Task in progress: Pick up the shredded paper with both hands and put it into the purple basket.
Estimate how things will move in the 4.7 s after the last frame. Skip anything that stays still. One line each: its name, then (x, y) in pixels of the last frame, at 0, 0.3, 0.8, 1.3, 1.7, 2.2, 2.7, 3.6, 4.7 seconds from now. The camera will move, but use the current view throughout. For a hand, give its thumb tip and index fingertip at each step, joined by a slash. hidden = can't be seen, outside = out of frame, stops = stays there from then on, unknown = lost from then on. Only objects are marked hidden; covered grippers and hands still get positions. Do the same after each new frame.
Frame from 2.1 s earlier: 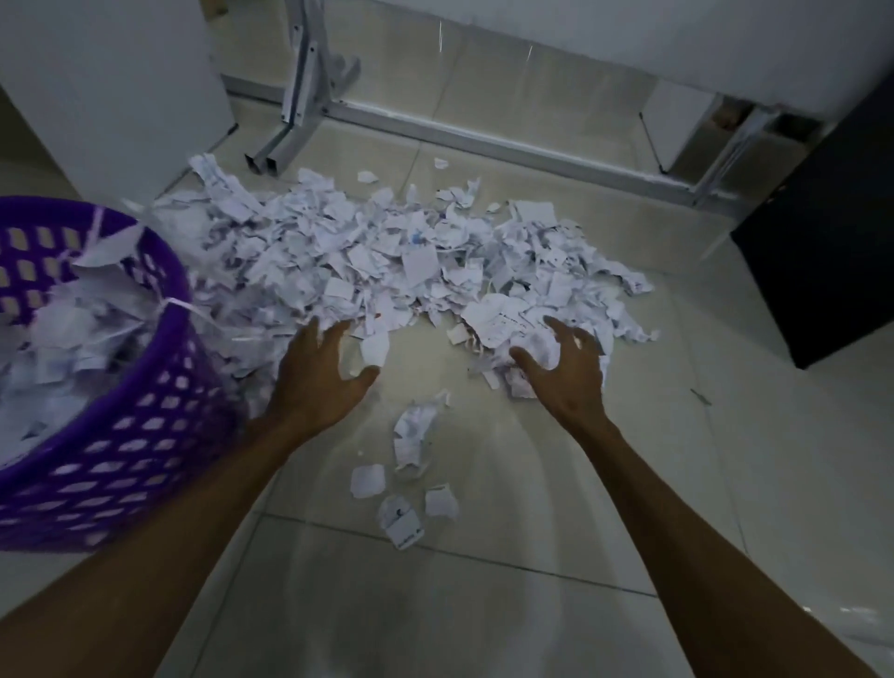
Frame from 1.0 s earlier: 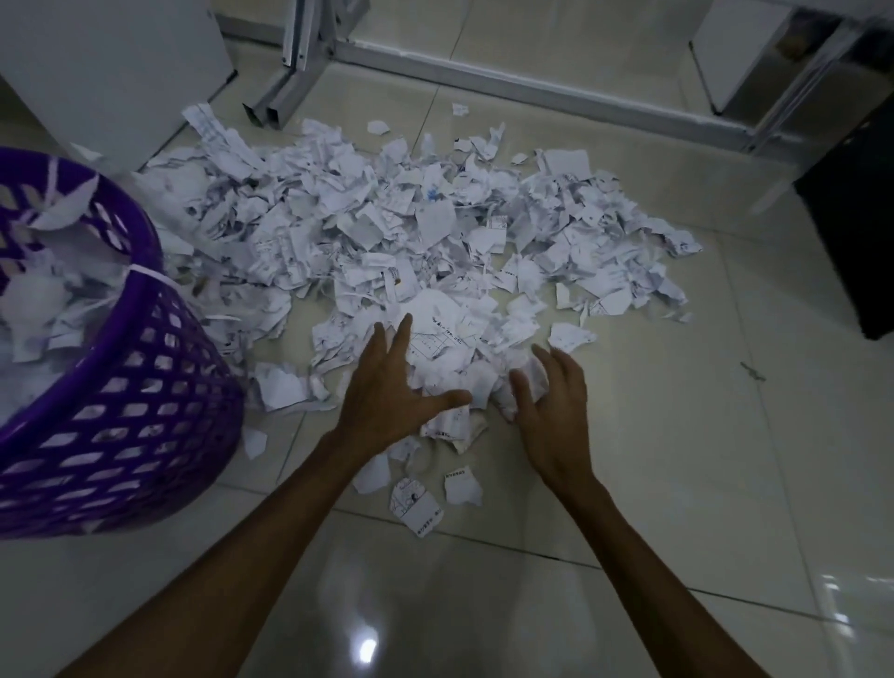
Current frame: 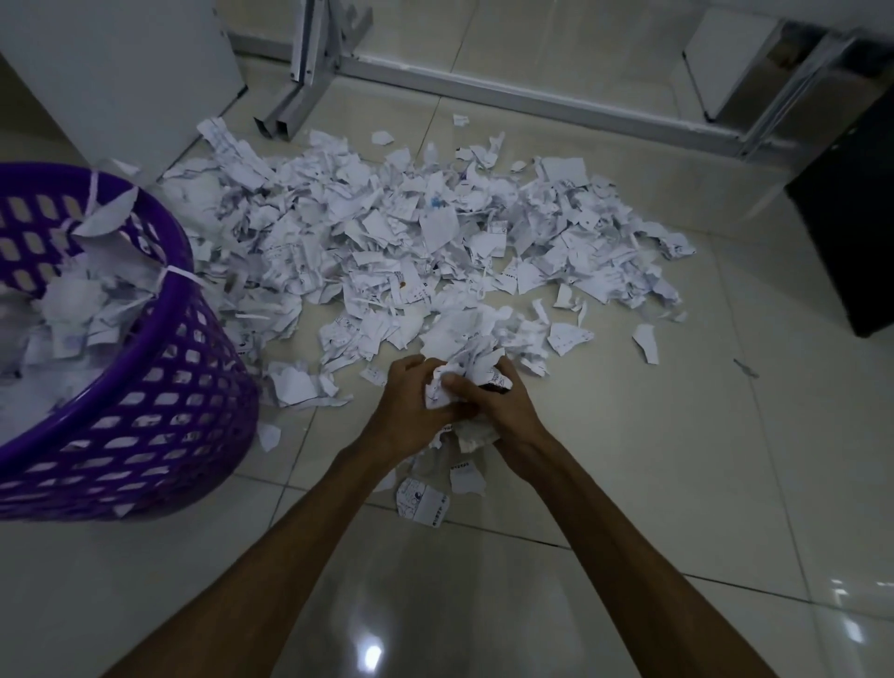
handful of shredded paper: (465, 363) (469, 366) (465, 326) (318, 171) outside outside outside outside outside
left hand: (470, 402)/(458, 383) (473, 409)/(459, 376) (443, 366)/(443, 328) (295, 231)/(294, 169) outside outside outside outside outside
right hand: (444, 384)/(459, 353) (450, 391)/(455, 366) (460, 354)/(461, 327) (303, 213)/(324, 171) outside outside/(28, 296) (50, 223)/(52, 152) outside/(26, 327) outside

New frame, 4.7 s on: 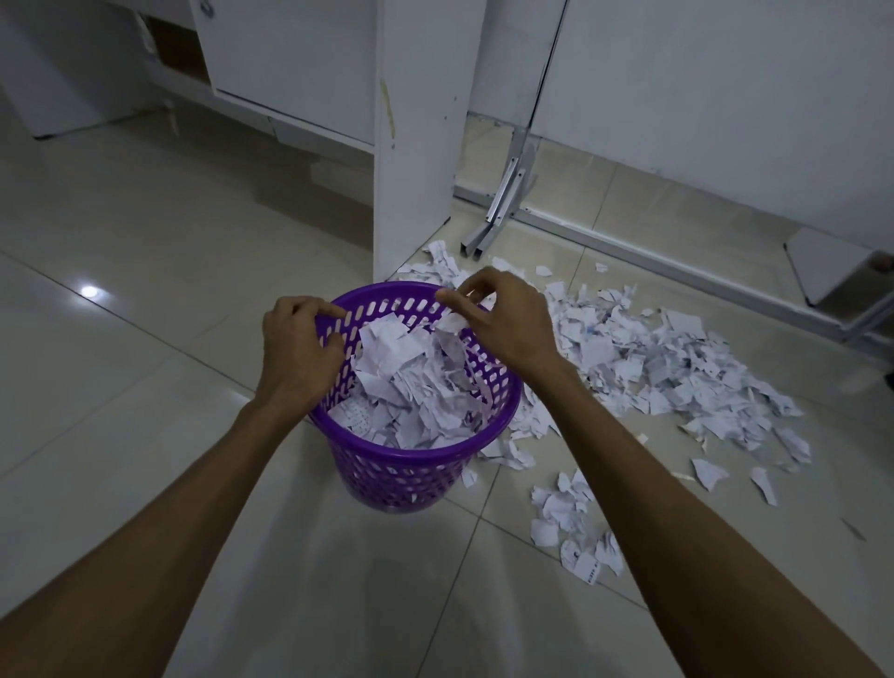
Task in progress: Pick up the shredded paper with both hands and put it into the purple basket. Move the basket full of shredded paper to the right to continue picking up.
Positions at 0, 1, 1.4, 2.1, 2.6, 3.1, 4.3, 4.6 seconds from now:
purple plastic basket: (411, 391) (411, 391) (411, 391) (410, 391) (517, 359) (760, 451) (826, 515) (826, 515)
left hand: (335, 332)/(335, 310) (320, 323)/(320, 305) (304, 315)/(299, 304) (308, 322)/(329, 315) (475, 275)/(468, 266) (739, 367)/(721, 352) (692, 390)/(687, 388) (585, 387)/(580, 384)
right hand: (442, 294)/(458, 290) (439, 352)/(448, 352) (501, 329)/(524, 307) (511, 336)/(491, 330) (660, 308)/(627, 314) outside outside (652, 420)/(652, 402)

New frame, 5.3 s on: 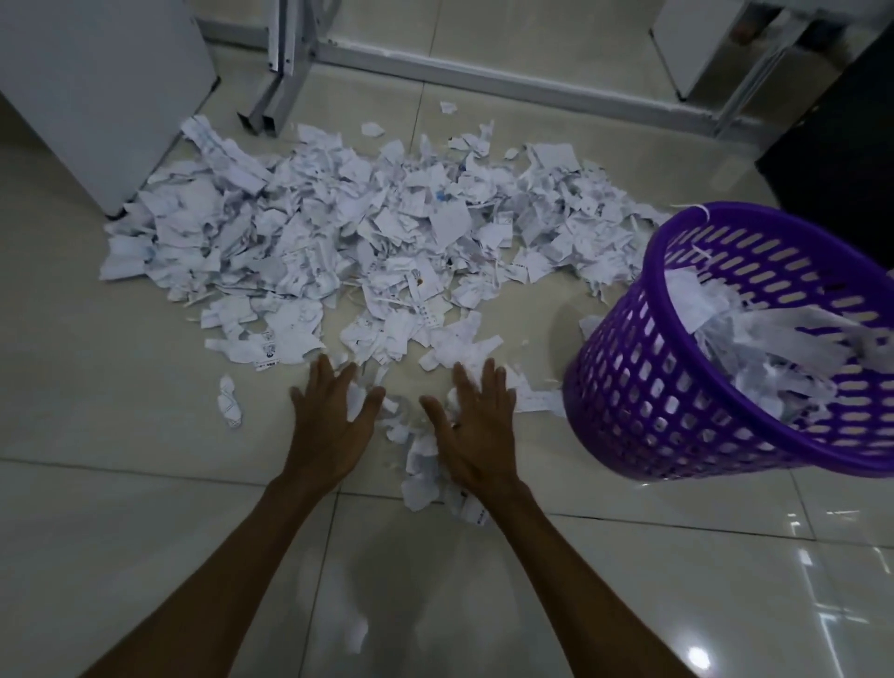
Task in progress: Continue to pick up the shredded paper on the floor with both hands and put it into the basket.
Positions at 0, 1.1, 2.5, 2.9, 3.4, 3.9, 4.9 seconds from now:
handful of shredded paper: (408, 426) (421, 424) (423, 368) (440, 282) (552, 121) (680, 244) hidden
left hand: (377, 386)/(352, 358) (411, 423)/(381, 370) (404, 371)/(400, 346) (419, 291)/(411, 250) (528, 114)/(508, 65) (624, 232)/(648, 186) (275, 282)/(281, 268)
right hand: (427, 402)/(461, 362) (444, 428)/(484, 379) (434, 373)/(435, 372) (443, 288)/(436, 275) (538, 130)/(550, 128) (686, 262)/(729, 198) (392, 338)/(432, 285)

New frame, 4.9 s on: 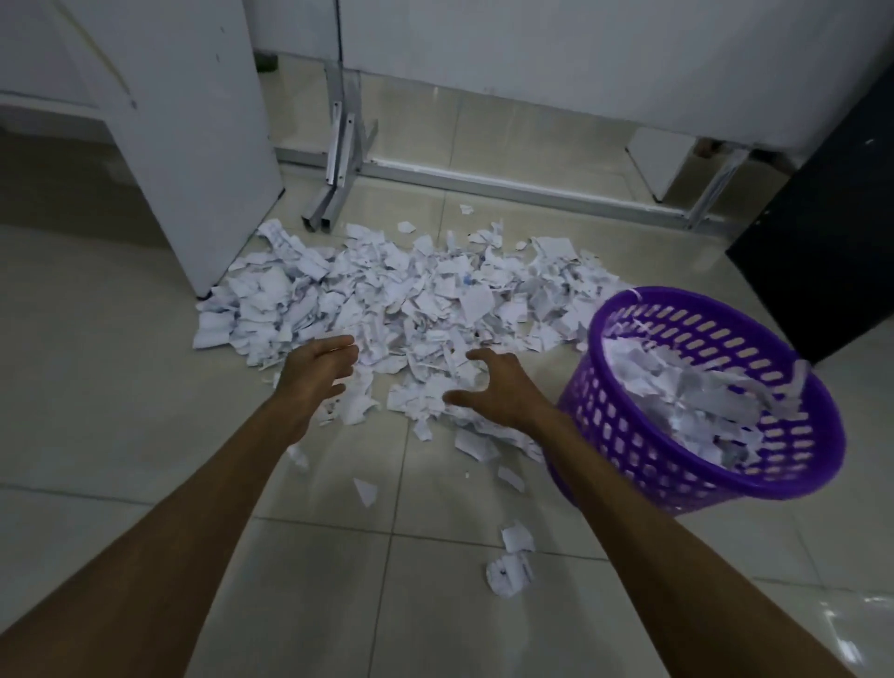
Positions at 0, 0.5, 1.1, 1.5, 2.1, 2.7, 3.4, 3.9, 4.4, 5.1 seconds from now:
purple plastic basket: (694, 400) (694, 400) (694, 400) (694, 400) (694, 400) (694, 400) (704, 408) (697, 396) (727, 346) (701, 389)
handful of shredded paper: (356, 343) (356, 343) (361, 364) (382, 368) (513, 237) (692, 327) (628, 381) hidden hidden hidden
left hand: (353, 350)/(355, 340) (315, 340)/(298, 319) (361, 369)/(370, 368) (359, 353)/(364, 348) (459, 253)/(461, 239) (625, 324)/(629, 290) (602, 349)/(602, 350) (595, 333)/(605, 336) (635, 271)/(639, 272) (623, 310)/(626, 317)
right hand: (439, 393)/(466, 352) (330, 370)/(370, 308) (365, 381)/(367, 360) (389, 369)/(396, 358) (506, 246)/(520, 243) (689, 339)/(700, 328) (627, 414)/(629, 367) (706, 352)/(690, 338) (851, 305)/(856, 276) (819, 359)/(817, 344)

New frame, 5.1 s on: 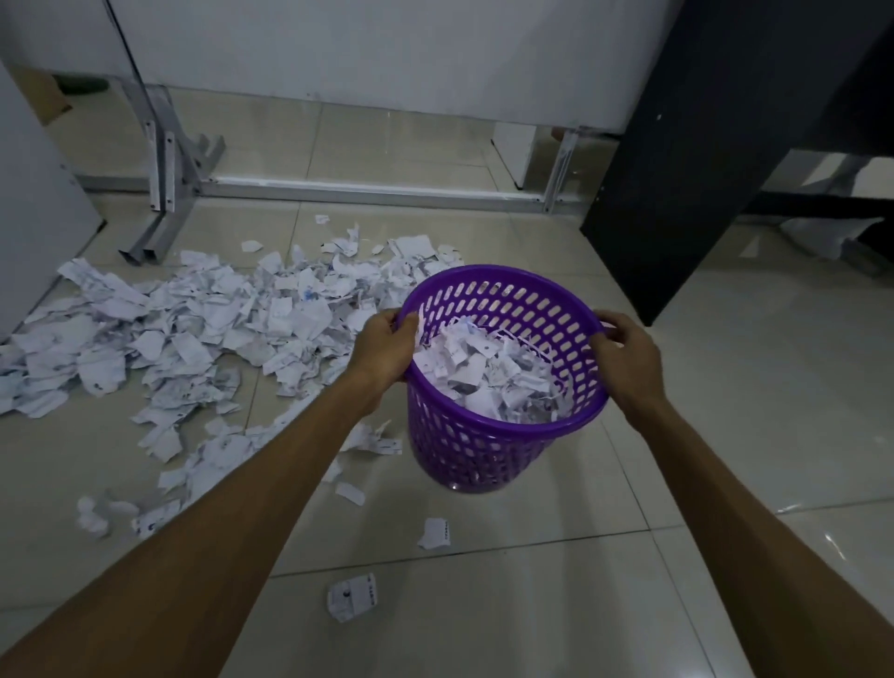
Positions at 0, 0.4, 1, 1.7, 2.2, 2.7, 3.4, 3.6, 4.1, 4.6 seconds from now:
purple plastic basket: (496, 375) (442, 356) (449, 353) stops
handful of shredded paper: hidden hidden (270, 459) (270, 459) (270, 459) (262, 472) (246, 501) (251, 500) (247, 471) (260, 282)
left hand: (410, 308)/(420, 314) (351, 291)/(360, 301) (267, 358)/(273, 362) (204, 457)/(188, 439) (161, 494)/(91, 483) (207, 454)/(193, 425) (200, 485)/(206, 453) (214, 490)/(214, 465) (180, 456)/(190, 452) (158, 332)/(163, 327)
right hand: (595, 327)/(597, 312) (531, 306)/(541, 293) (452, 352)/(452, 329) (345, 591)/(403, 498) (248, 489)/(318, 422) (230, 443)/(274, 393) (194, 544)/(222, 442) (195, 526)/(223, 452) (228, 474)/(229, 457) (209, 297)/(224, 274)

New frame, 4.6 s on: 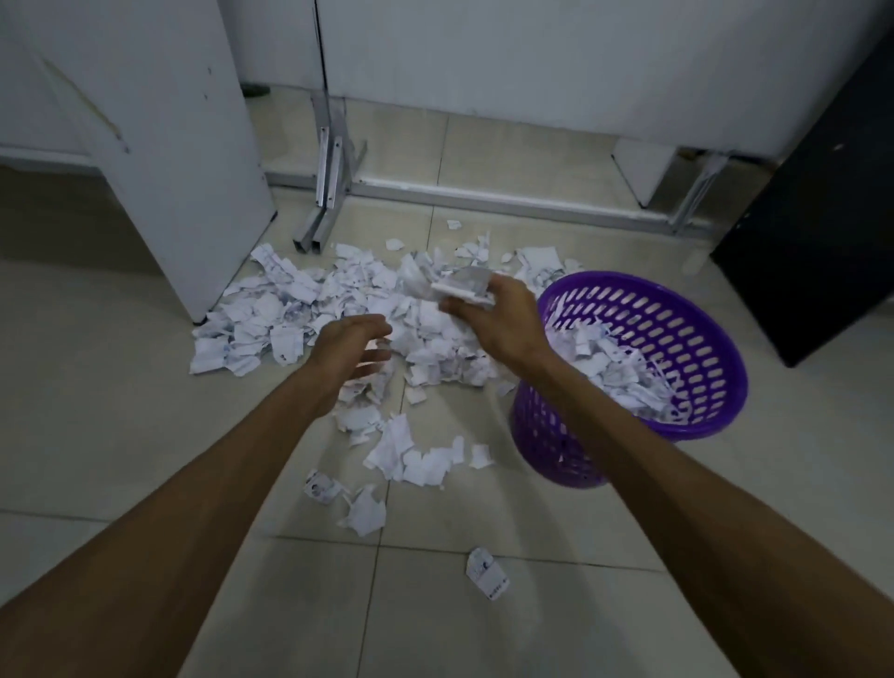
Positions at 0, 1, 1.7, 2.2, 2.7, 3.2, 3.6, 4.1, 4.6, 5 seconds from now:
handful of shredded paper: (450, 284) (581, 314) hidden hidden hidden hidden hidden hidden hidden hidden
handful of shredded paper: hidden hidden hidden (419, 342) (419, 342) (379, 383) (388, 383) (401, 368) (454, 296) (543, 250)
left hand: (391, 322)/(392, 317) (569, 363)/(542, 322) (506, 334)/(482, 316) (380, 350)/(370, 340) (355, 367)/(331, 352) (358, 383)/(341, 372) (379, 406)/(364, 376) (371, 400)/(328, 362) (423, 337)/(411, 316) (524, 305)/(504, 297)
right hand: (445, 297)/(452, 278) (574, 320)/(603, 290) (538, 263)/(528, 256) (438, 370)/(459, 331) (394, 369)/(425, 337) (382, 429)/(399, 388) (384, 441)/(405, 377) (422, 382)/(420, 380) (454, 298)/(463, 305) (540, 253)/(550, 255)

